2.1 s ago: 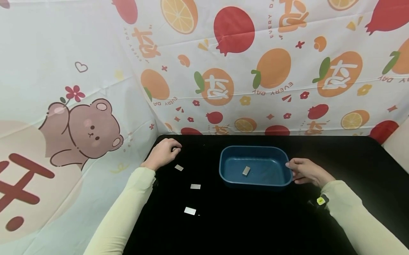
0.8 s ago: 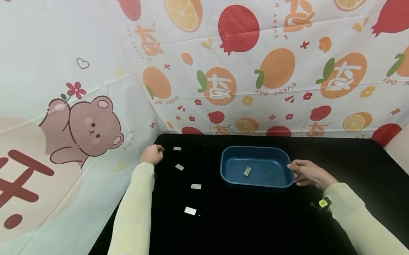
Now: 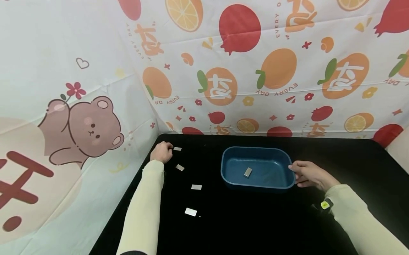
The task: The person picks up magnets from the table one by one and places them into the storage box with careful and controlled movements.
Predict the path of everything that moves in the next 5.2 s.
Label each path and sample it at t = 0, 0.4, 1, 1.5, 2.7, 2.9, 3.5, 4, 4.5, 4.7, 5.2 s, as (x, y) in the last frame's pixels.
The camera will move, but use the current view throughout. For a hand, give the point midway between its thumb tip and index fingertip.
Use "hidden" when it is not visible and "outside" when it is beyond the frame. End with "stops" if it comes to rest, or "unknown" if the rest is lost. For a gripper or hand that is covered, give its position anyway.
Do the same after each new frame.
small rectangular silver magnet: (178, 149) (178, 149) (179, 149) (177, 148) (181, 146) (185, 147) (195, 141) (198, 142) (212, 143) (218, 141) (230, 146)
left hand: (160, 149) (163, 149) (163, 151) (162, 153) (167, 149) (171, 149) (181, 144) (184, 144) (198, 144) (204, 142) (217, 146)

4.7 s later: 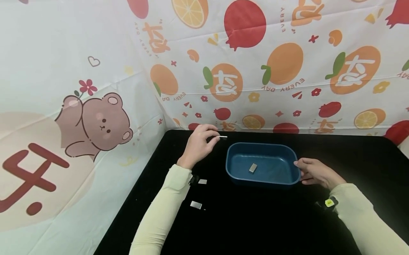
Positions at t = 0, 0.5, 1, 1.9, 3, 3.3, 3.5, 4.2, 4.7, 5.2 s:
small rectangular silver magnet: (222, 137) (235, 142) (241, 146) hidden hidden hidden (258, 156) stops
left hand: (209, 138) (221, 141) (229, 145) (241, 148) (249, 150) (250, 152) (249, 153) (249, 155) stops

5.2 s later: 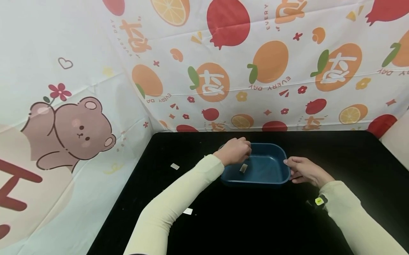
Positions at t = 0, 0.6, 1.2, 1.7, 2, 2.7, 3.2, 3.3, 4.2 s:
left hand: (239, 157) (239, 159) (237, 158) (229, 156) (224, 158) (211, 155) (189, 157) (185, 159) (160, 167)

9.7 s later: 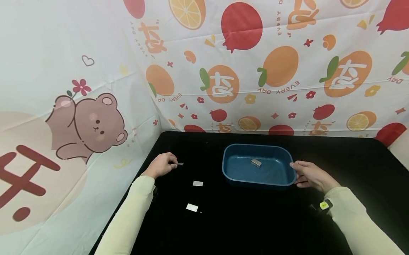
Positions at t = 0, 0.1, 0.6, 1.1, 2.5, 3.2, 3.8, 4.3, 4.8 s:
small rectangular silver magnet: (180, 164) (179, 164) (181, 163) (185, 161) (201, 161) (208, 160) (216, 158) (222, 158) (230, 158)
left hand: (165, 167) (165, 167) (166, 166) (170, 165) (187, 161) (193, 160) (201, 159) (208, 158) (216, 157)

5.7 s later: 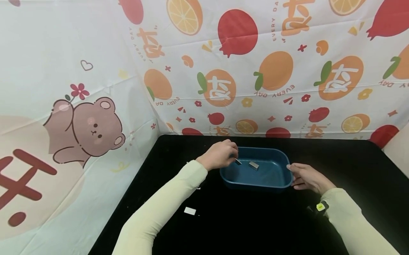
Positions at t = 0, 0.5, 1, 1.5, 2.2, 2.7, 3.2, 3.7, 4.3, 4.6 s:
small rectangular silver magnet: (238, 161) (244, 161) (248, 162) (249, 166) (249, 169) stops
left hand: (227, 160) (233, 160) (237, 162) (238, 165) (240, 167) (240, 168) (240, 169) (241, 170) (241, 170) (236, 164)

